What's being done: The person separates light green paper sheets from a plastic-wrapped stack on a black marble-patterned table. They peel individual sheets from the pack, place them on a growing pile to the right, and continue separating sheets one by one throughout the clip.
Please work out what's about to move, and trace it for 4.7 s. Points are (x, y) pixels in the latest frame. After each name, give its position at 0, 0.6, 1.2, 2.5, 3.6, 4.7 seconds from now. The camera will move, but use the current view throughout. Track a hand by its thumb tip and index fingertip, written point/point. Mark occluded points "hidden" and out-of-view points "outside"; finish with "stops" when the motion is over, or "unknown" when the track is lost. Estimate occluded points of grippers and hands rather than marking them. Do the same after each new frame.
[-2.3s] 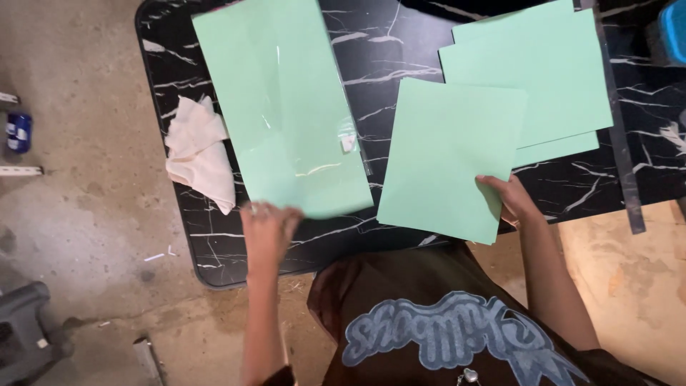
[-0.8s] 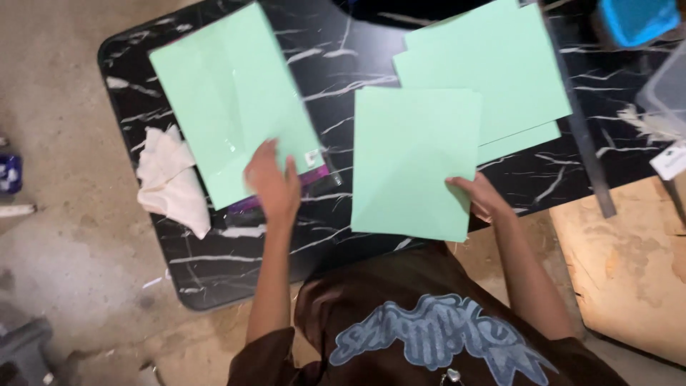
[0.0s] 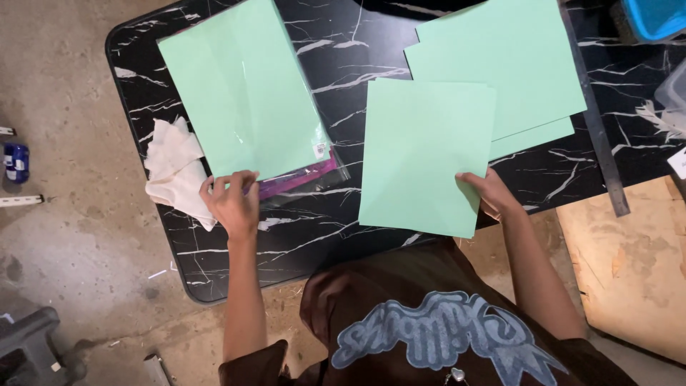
light green paper sheet: (244, 94) (377, 264) (433, 169) (433, 162) hidden hidden
light green paper sheet: hidden (250, 96) (250, 96) (251, 100) (414, 171) (421, 161)
light green paper sheet: hidden hidden hidden hidden (246, 89) (250, 122)
left hand: (256, 177)/(253, 173) (381, 344)/(379, 334) (405, 104)/(405, 103) (264, 179)/(256, 183) (420, 106)/(422, 82) (260, 207)/(252, 185)
right hand: (458, 176)/(460, 169) (462, 177)/(461, 171) (475, 156)/(470, 156) (473, 165)/(466, 170) (475, 156)/(473, 165) (466, 164)/(468, 170)

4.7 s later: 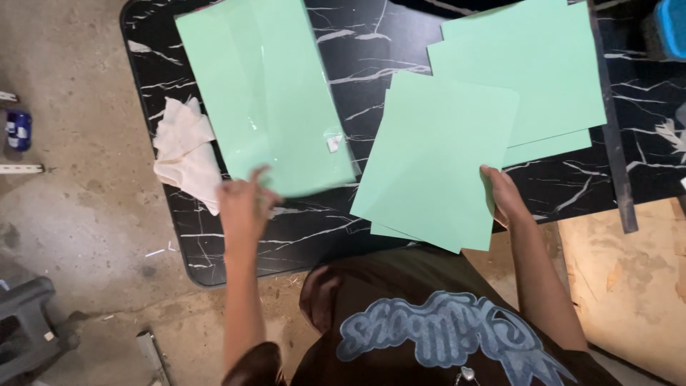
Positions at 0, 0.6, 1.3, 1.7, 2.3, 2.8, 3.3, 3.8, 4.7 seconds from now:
pile of light green sheets: (439, 161) (448, 128) (436, 164) (439, 163) (443, 164) (436, 168) (444, 167) (442, 165) (438, 156)
light green paper sheet: (273, 107) (439, 206) (439, 163) stops
light green paper sheet: hidden (265, 83) (265, 83) (265, 83) (272, 86) (285, 129) (293, 141) (284, 170) (339, 204)
left hand: (275, 194)/(269, 172) (427, 148)/(441, 140) (287, 167)/(272, 140) (264, 171)/(263, 159) (265, 173)/(261, 174) (308, 201)/(296, 176) (294, 224)/(298, 220) (271, 252)/(287, 254) (370, 191)/(374, 178)
right hand: (483, 167)/(483, 174) (482, 171)/(475, 171) (475, 181)/(480, 179) (478, 177)/(480, 175) (483, 177)/(480, 174) (479, 178)/(479, 178) (484, 177)/(482, 176) (483, 175)/(483, 172) (480, 170)/(484, 170)

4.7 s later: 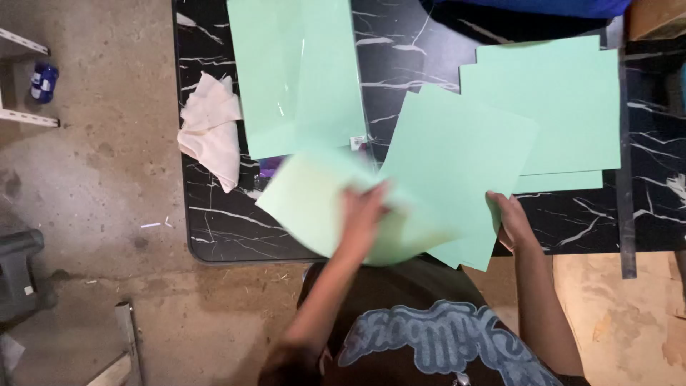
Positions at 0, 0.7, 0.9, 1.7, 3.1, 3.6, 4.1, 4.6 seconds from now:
light green paper sheet: (348, 206) (437, 174) (439, 177) (450, 168) (451, 175) (451, 175) hidden hidden
light green paper sheet: (296, 70) (296, 70) (296, 70) (296, 70) (313, 132) (284, 248) (491, 163) (424, 168)
left hand: (382, 196)/(387, 184) (433, 189)/(422, 156) (445, 207)/(430, 167) (469, 217)/(449, 174) (288, 200)/(292, 198) (290, 252)/(273, 227) (454, 238)/(441, 233) (452, 244)/(436, 237)

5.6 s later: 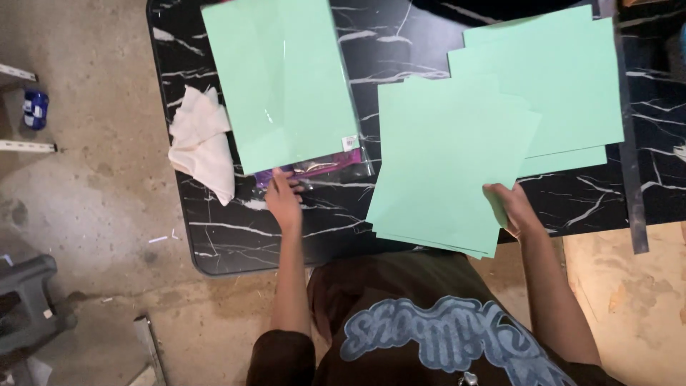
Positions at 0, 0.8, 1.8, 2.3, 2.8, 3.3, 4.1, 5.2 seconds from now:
pile of light green sheets: (450, 167) (451, 169) (450, 168) (438, 169) (437, 167) (442, 168) (442, 167) (434, 168)
light green paper sheet: (281, 79) (292, 123) (280, 188) (509, 150) (427, 167) (426, 169) (426, 169) hidden
light green paper sheet: hidden hidden hidden (274, 77) (274, 77) (274, 77) (288, 102) (468, 153)
left hand: (277, 170)/(286, 175) (247, 216)/(246, 224) (350, 282)/(341, 259) (445, 224)/(444, 213) (439, 242)/(428, 235) (312, 182)/(311, 175) (274, 172)/(275, 165) (439, 220)/(457, 208)
right hand: (485, 187)/(490, 184) (486, 187)/(492, 184) (485, 187)/(489, 184) (505, 181)/(490, 179) (532, 166)/(500, 173) (490, 176)/(492, 179) (490, 179)/(494, 184) (506, 168)/(496, 170)

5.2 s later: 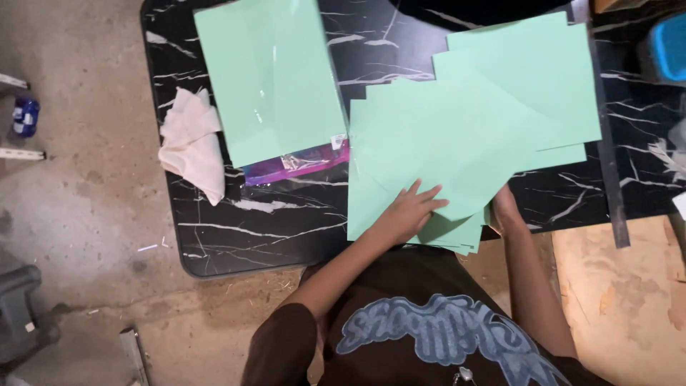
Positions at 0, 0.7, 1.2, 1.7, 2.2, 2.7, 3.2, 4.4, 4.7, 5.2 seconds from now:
pile of light green sheets: (423, 166) (425, 165) (427, 165) (427, 165) (427, 165) (427, 169) (427, 167) (426, 166) (427, 166) (442, 168)
light green paper sheet: (456, 150) (434, 147) (434, 147) (434, 147) (434, 147) hidden hidden hidden hidden hidden
light green paper sheet: (270, 75) (270, 75) (276, 72) (285, 117) (181, 246) (442, 144) (421, 158) (421, 158) (421, 158) hidden
light green paper sheet: hidden hidden hidden hidden (270, 76) (270, 76) (270, 76) (277, 173) (244, 221) (387, 153)
left hand: (429, 215)/(446, 203) (301, 169)/(325, 166) (252, 153)/(261, 160) (249, 192)/(257, 196) (108, 312)/(118, 276) (456, 204)/(457, 193) (357, 162)/(352, 156) (249, 221)/(245, 211) (179, 259)/(178, 252) (445, 216)/(445, 202)
right hand: (492, 164)/(482, 168) (486, 167)/(480, 169) (472, 177)/(477, 169) (473, 176)/(477, 169) (478, 171)/(480, 170) (489, 176)/(479, 165) (472, 176)/(476, 174) (470, 175)/(476, 174) (473, 176)/(479, 174) (479, 176)/(478, 170)

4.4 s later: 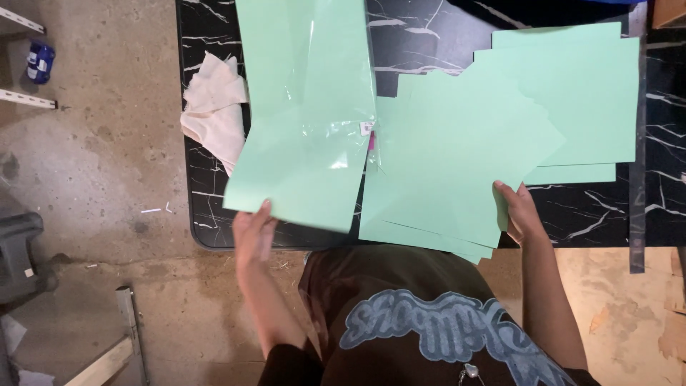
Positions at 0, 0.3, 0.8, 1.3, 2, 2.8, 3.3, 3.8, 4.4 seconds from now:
pile of light green sheets: (449, 167) (451, 168) (466, 172) (450, 171) (448, 167) (451, 164) (449, 183) (449, 170) (449, 166)
light green paper sheet: (302, 155) (263, 199) (416, 150) (444, 162) (443, 157) (443, 157) hidden hidden hidden
light green paper sheet: hidden (310, 61) (310, 61) (310, 61) (307, 66) (285, 189) (442, 107) (451, 167) (451, 163)
left hand: (269, 200)/(264, 190) (195, 229)/(195, 222) (469, 220)/(472, 207) (452, 234)/(461, 207) (290, 134)/(297, 135) (231, 243)/(230, 240) (444, 185)/(490, 158) (454, 265)/(484, 225) (283, 129)/(291, 136)
right hand: (494, 183)/(499, 182) (497, 184)/(502, 183) (504, 184)/(502, 178) (509, 181)/(501, 186) (492, 185)/(501, 177) (492, 185)/(503, 178) (497, 192)/(503, 179) (495, 185)/(505, 181) (488, 187)/(500, 181)

